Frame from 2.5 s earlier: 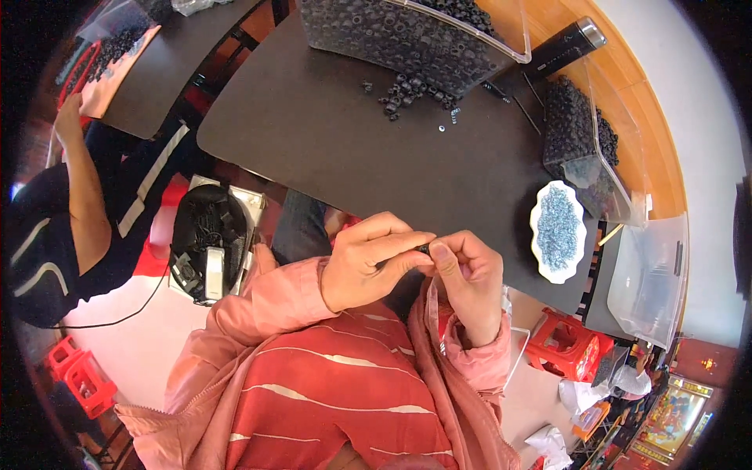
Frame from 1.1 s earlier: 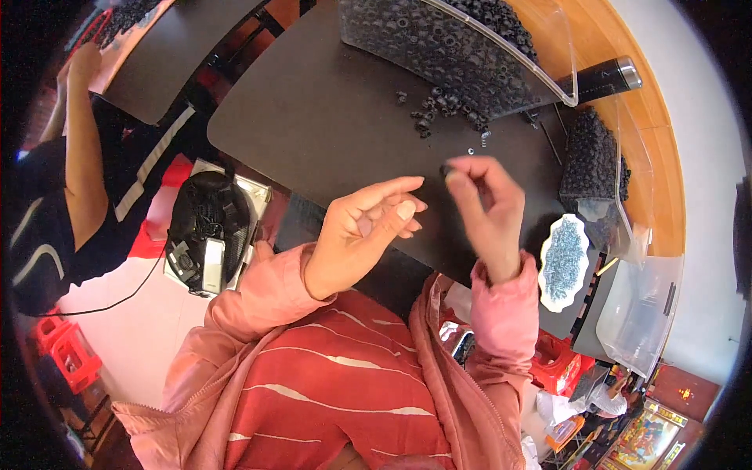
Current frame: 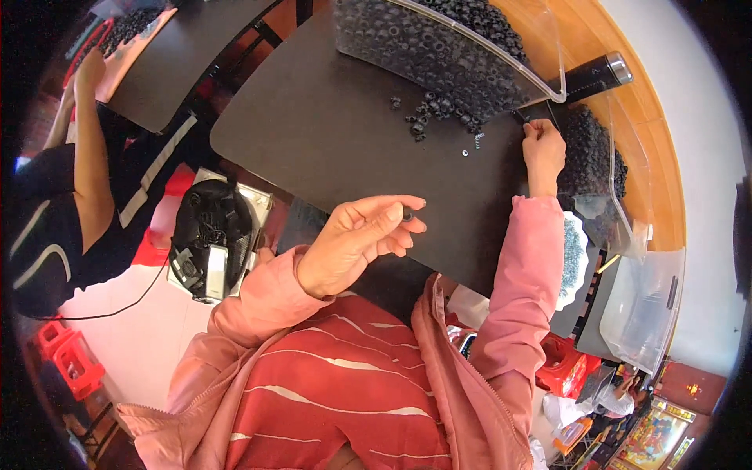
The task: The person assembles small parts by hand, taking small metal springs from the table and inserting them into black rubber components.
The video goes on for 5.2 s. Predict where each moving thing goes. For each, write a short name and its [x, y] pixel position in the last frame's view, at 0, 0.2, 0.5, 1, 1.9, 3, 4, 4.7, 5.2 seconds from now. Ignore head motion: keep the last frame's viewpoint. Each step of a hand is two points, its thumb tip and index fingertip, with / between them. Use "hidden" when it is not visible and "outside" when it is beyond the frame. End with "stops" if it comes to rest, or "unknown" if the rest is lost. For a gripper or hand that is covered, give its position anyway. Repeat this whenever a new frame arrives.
black rubber component: [407, 213] [410, 219] [410, 224] [425, 253] [417, 252] [405, 303] [391, 240] [410, 236] [418, 257]
small metal spring: hidden hidden hidden [447, 252] [449, 258] hidden [392, 238] [415, 237] hidden
small black plug: hidden hidden hidden hidden hidden hidden hidden [440, 236] [428, 259]
left hand: [392, 211]/[416, 206] [393, 216]/[418, 209] [392, 225]/[414, 210] [418, 261]/[419, 207] [403, 242]/[421, 240] [403, 292]/[416, 289] [376, 241]/[398, 229] [405, 246]/[416, 224] [413, 267]/[423, 247]
right hand: [528, 127]/[532, 127] [529, 131]/[533, 133] [503, 170]/[504, 167] [446, 261]/[456, 251] [445, 267]/[457, 257] [411, 309]/[422, 292] [423, 138]/[430, 134] [452, 235]/[443, 231] [440, 258]/[433, 258]

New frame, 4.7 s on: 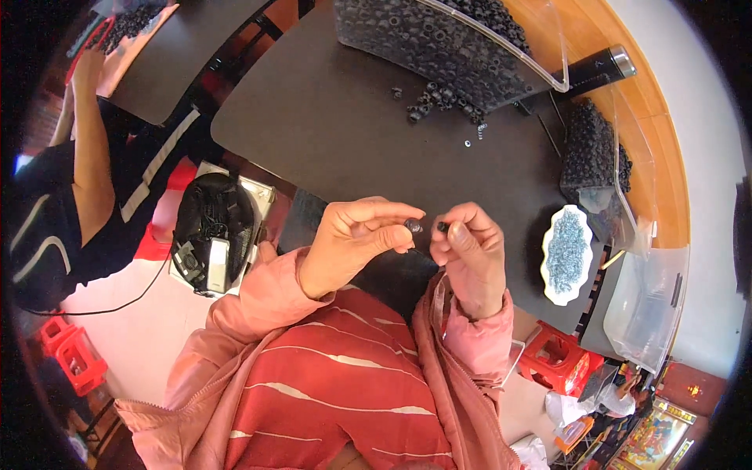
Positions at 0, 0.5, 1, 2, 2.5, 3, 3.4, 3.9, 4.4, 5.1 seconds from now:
black rubber component: [412, 226] [421, 247] [416, 267] [424, 296] [418, 297] [419, 269] [426, 261] hidden hidden hidden
small black plug: [443, 227] [431, 250] [423, 269] hidden hidden hidden hidden hidden hidden hidden
left hand: [407, 236]/[419, 214] [415, 258]/[426, 238] [399, 265]/[423, 254] [410, 298]/[425, 279] [401, 296]/[421, 282] [408, 276]/[422, 253] [418, 272]/[429, 249] [422, 261]/[425, 244] [410, 244]/[409, 242] [392, 190]/[403, 170]
right hand: [455, 226]/[446, 221] [442, 249]/[435, 249] [432, 273]/[428, 264] [446, 298]/[404, 282] [440, 298]/[408, 286] [449, 261]/[405, 256] [431, 264]/[422, 253] [631, 169]/[627, 163] [446, 137]/[449, 121] [420, 172]/[426, 153]

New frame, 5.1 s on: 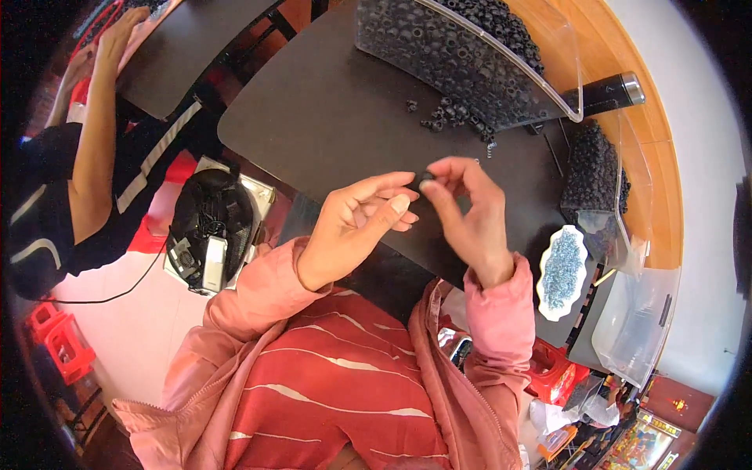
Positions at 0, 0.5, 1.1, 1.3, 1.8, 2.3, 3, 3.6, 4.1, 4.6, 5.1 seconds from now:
black rubber component: [425, 179] [411, 208] [420, 220] [413, 219] [409, 222] [415, 232] [451, 228] [458, 230] [451, 246] [443, 249] [445, 253]
small metal spring: [490, 153] [490, 153] [482, 151] [485, 154] [448, 229] [450, 240] [464, 229] [467, 233] [470, 252] [463, 255] [456, 258]
left hand: [402, 206]/[413, 185] [404, 209]/[416, 198] [404, 214]/[429, 213] [397, 213]/[425, 209] [394, 208]/[417, 221] [405, 224]/[423, 225] [451, 231]/[455, 223] [451, 228]/[454, 231] [439, 239]/[452, 238] [435, 246]/[445, 247] [434, 248]/[446, 251]
right hand: [429, 188]/[437, 169] [476, 182]/[477, 172] [483, 154]/[491, 155] [486, 157]/[489, 160] [457, 230]/[452, 230] [463, 235]/[449, 244] [479, 215]/[458, 234] [473, 232]/[467, 225] [482, 250]/[477, 246] [451, 266]/[460, 248] [459, 267]/[466, 247]

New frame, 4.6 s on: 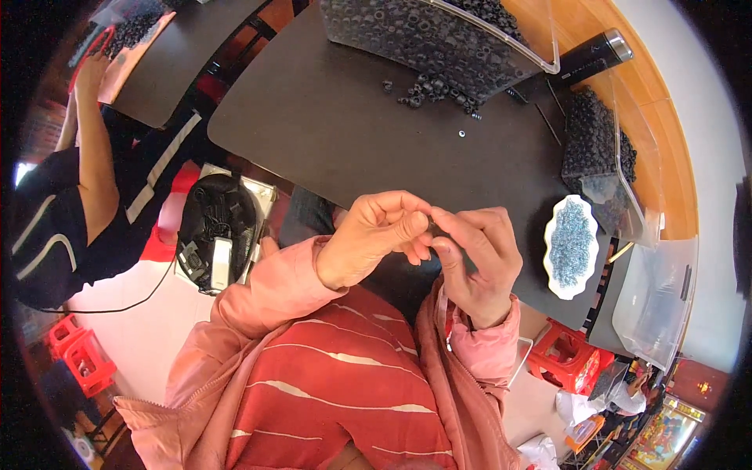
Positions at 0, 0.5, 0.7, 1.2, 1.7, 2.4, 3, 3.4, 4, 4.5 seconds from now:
black rubber component: [429, 222] [432, 225] [432, 228] [420, 206] [409, 208] [409, 209] [420, 230] [414, 225] [418, 214] [409, 213]
small metal spring: hidden hidden hidden hidden hidden hidden [426, 226] [418, 224] [422, 216] [413, 213]
left hand: [418, 218]/[432, 220] [418, 220]/[434, 225] [419, 220]/[433, 226] [407, 205]/[419, 204] [397, 206]/[415, 204] [399, 210]/[417, 201] [413, 236]/[426, 219] [409, 233]/[421, 214] [410, 220]/[421, 205] [405, 222]/[416, 208]
right hand: [438, 239]/[443, 216] [446, 238]/[452, 216] [443, 234]/[448, 222] [551, 136]/[543, 129] [517, 102]/[516, 96] [509, 118]/[511, 121] [439, 227]/[432, 221] [431, 221]/[431, 203] [435, 206]/[433, 193] [473, 168]/[472, 168]

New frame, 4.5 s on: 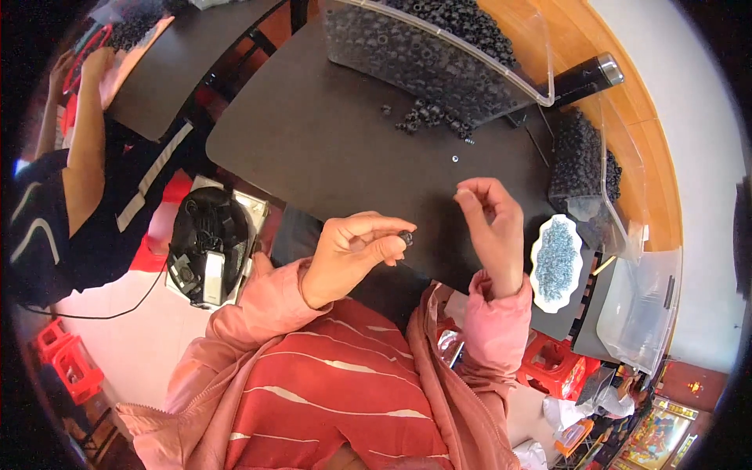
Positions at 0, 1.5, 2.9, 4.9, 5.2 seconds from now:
black rubber component: [405, 237] [404, 235] [420, 273] hidden hidden
small black plug: hidden [429, 227] [425, 272] hidden hidden
left hand: [402, 246]/[412, 232] [398, 241]/[408, 224] [406, 273]/[423, 261] [414, 268]/[420, 251] [408, 257]/[409, 251]
right hand: [465, 193]/[464, 192] [434, 226]/[428, 219] [434, 272]/[432, 271] [546, 216]/[542, 213] [579, 161]/[582, 149]

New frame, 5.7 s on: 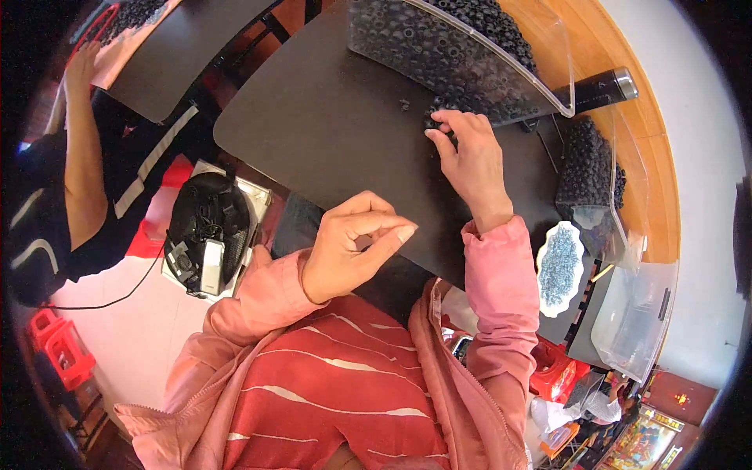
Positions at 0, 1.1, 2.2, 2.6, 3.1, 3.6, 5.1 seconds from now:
black rubber component: [431, 125] [420, 219] [406, 210] [409, 215] [410, 224] [411, 239] [412, 240]
small metal spring: [489, 145] [489, 145] [489, 145] [482, 146] [477, 164] [423, 242] [420, 247]
left hand: [404, 236]/[406, 231] [416, 230]/[423, 208] [401, 218]/[408, 202] [405, 228]/[414, 207] [407, 232]/[418, 214] [403, 243]/[418, 231] [410, 252]/[421, 236]
right hand: [437, 134]/[439, 116] [428, 230]/[430, 215] [481, 156]/[484, 156] [485, 147]/[490, 143] [481, 167]/[479, 170] [422, 244]/[428, 240] [448, 199]/[451, 189]

